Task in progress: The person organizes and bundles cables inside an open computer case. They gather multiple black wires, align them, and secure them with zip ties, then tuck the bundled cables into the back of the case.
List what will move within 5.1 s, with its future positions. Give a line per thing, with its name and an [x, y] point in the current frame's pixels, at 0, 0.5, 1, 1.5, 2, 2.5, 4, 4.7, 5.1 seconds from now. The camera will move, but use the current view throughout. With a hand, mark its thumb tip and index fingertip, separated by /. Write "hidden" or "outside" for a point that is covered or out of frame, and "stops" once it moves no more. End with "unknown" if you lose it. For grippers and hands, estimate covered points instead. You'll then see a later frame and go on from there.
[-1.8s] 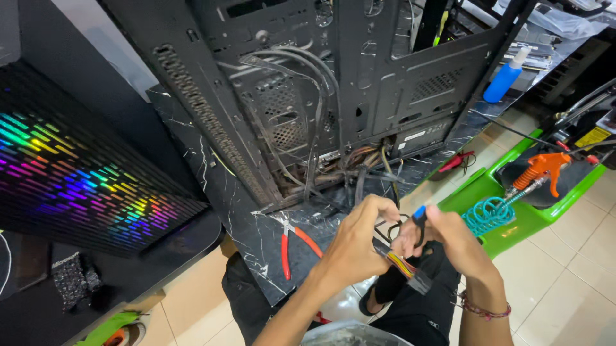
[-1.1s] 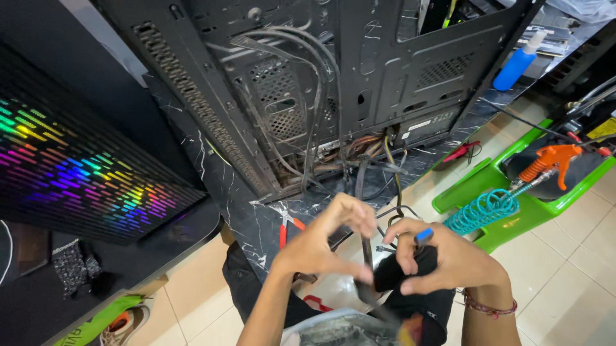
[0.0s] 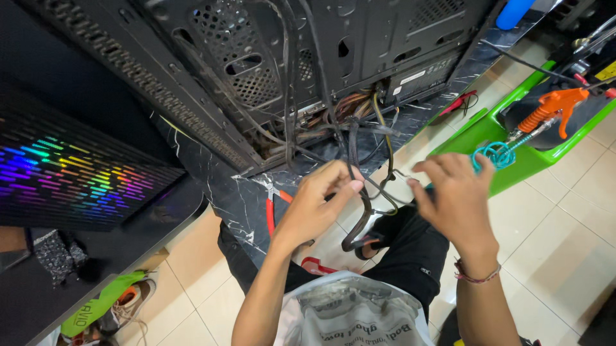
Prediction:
bundle of black case cables: [325, 96] [329, 106] [371, 143] [355, 122] [376, 128] [382, 126] [305, 84] [296, 93] [305, 92]
black cable with blue connector: [380, 190] [328, 172] [322, 166] [325, 171] [333, 182] [318, 188] [252, 140] [248, 114] [264, 112]
thick sleeved power cable: [364, 197] [364, 197] [364, 197] [381, 191] [401, 193] [393, 208] [316, 220] stops
left hand: [358, 184]/[354, 187] [362, 201]/[348, 194] [349, 190]/[345, 171] [354, 197]/[370, 172] [396, 249]/[370, 228] [367, 234]/[356, 212] [296, 168]/[291, 159] [257, 132]/[243, 115] [283, 132]/[284, 133]
right hand: [413, 184]/[415, 173] [373, 214]/[370, 201] [400, 190]/[391, 203] [379, 199]/[401, 212] [403, 183]/[404, 204] [417, 174]/[422, 201] [290, 106]/[298, 61] [278, 114]/[290, 97] [280, 105]/[278, 100]

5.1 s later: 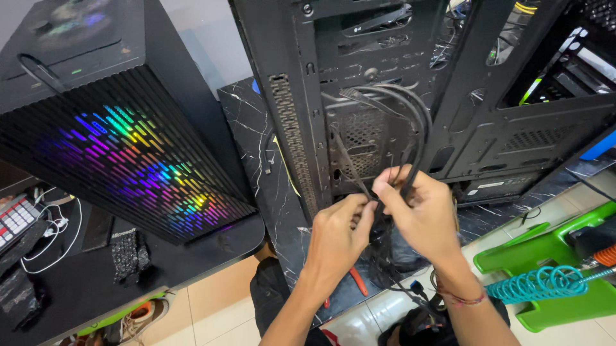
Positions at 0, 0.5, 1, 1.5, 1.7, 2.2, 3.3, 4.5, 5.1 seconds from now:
bundle of black case cables: [408, 183] [439, 193] [412, 187] [403, 187] [406, 185] [419, 153] [413, 146] stops
black cable with blue connector: [362, 186] [350, 193] [348, 184] [342, 169] [342, 177] [343, 186] [353, 186] [348, 186] [349, 190]
left hand: [374, 207]/[374, 208] [360, 207]/[355, 224] [354, 192]/[350, 206] [344, 166]/[342, 186] [345, 184]/[341, 181] [340, 196]/[352, 203] [357, 216]/[361, 230] [345, 193]/[356, 199] [354, 199]/[359, 203]
right hand: [380, 185]/[379, 182] [432, 204]/[426, 220] [401, 196]/[387, 214] [353, 221]/[354, 211] [355, 214]/[355, 211] [353, 214]/[355, 216] [364, 198]/[364, 212] [360, 228]/[365, 228] [356, 231]/[347, 214]

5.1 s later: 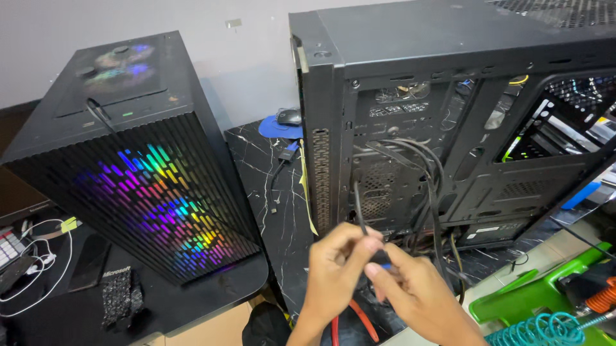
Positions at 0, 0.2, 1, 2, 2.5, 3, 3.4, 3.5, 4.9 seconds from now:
bundle of black case cables: [433, 197] [433, 197] [433, 197] [433, 197] [433, 197] [433, 199] [435, 207] [433, 209] [435, 240]
black cable with blue connector: [366, 231] [357, 218] [364, 190] [356, 177] hidden hidden hidden hidden hidden
left hand: [374, 240]/[378, 244] [362, 223]/[365, 220] [354, 222]/[360, 210] [357, 229]/[359, 215] [360, 230]/[364, 216] [413, 241]/[410, 227] [426, 252]/[423, 263] [428, 256]/[415, 271] [421, 195]/[415, 231]
right hand: [372, 271]/[361, 255] [379, 287]/[395, 297] [364, 196]/[371, 203] [371, 189]/[362, 179] [380, 220]/[378, 206] [435, 202]/[439, 189] [436, 199]/[441, 184] [432, 204]/[436, 188] [434, 157]/[444, 137]

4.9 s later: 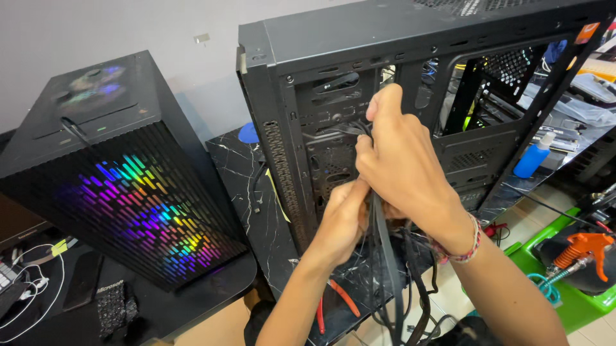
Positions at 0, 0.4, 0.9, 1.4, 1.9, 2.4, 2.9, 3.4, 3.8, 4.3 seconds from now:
bundle of black case cables: [375, 207] [354, 205] [359, 208] [356, 196] [368, 203] [382, 214] [382, 207] [386, 217] [373, 215] [337, 198]
left hand: [370, 174]/[367, 205] [355, 177]/[366, 200] [357, 184]/[369, 206] [358, 192]/[371, 214] [375, 205]/[382, 230] [373, 196]/[396, 217] [369, 186]/[395, 198] [373, 192]/[399, 197] [354, 187]/[375, 200] [345, 193]/[349, 188]
right hand: [372, 138]/[376, 120] [357, 127]/[367, 110] [354, 141]/[369, 174] [347, 134]/[373, 172] [353, 135]/[377, 166] [356, 134]/[375, 164] [347, 128]/[364, 156] [350, 155]/[366, 168] [334, 144]/[358, 168] [359, 130]/[369, 122]

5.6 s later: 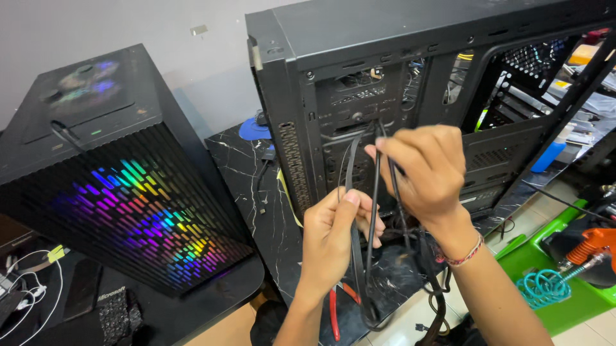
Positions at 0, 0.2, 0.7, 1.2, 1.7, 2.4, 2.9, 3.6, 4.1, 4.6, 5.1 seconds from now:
bundle of black case cables: [364, 202] [370, 198] [371, 195] [374, 191] [371, 193] [373, 184] [369, 184] [361, 183] [359, 186] stops
left hand: [356, 192]/[373, 213] [369, 200]/[387, 214] [364, 199]/[389, 215] [366, 195]/[393, 214] [360, 194]/[386, 215] [369, 189]/[388, 227] [369, 190]/[388, 228] [357, 193]/[375, 230] [356, 192]/[373, 231] [351, 193]/[368, 231] [350, 191]/[367, 231]
right hand: [373, 144]/[382, 144] [377, 135]/[381, 146] [376, 125]/[376, 132] [369, 143]/[376, 142] [370, 144]/[372, 146] [390, 154]/[377, 150] [392, 154]/[372, 148] [392, 168]/[383, 162] [390, 154]/[374, 160] [379, 163]/[361, 164] [374, 162]/[360, 160]

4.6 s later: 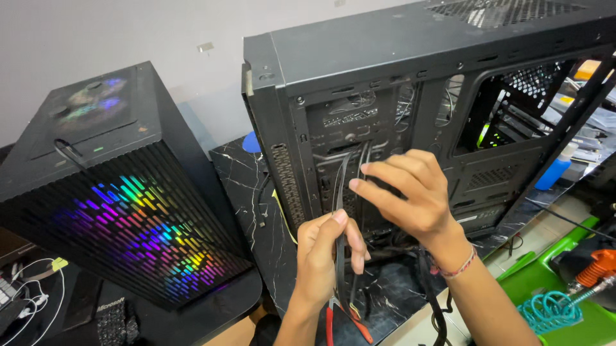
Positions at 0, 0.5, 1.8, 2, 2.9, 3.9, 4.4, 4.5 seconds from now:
bundle of black case cables: [346, 204] [349, 204] [341, 204] [333, 199] [336, 196] [329, 188] [324, 186] [324, 187]
left hand: [344, 213]/[361, 252] [344, 212]/[361, 252] [343, 214]/[352, 254] [331, 216]/[341, 258] [338, 212]/[351, 254] [330, 206]/[348, 242] [324, 204]/[344, 242] [324, 209]/[345, 245]
right hand: [372, 185]/[354, 185] [368, 183]/[354, 180] [354, 185]/[350, 186] [372, 181]/[362, 177] [365, 151]/[376, 163] [366, 162]/[361, 151] [364, 160]/[368, 152] [362, 155]/[369, 146]

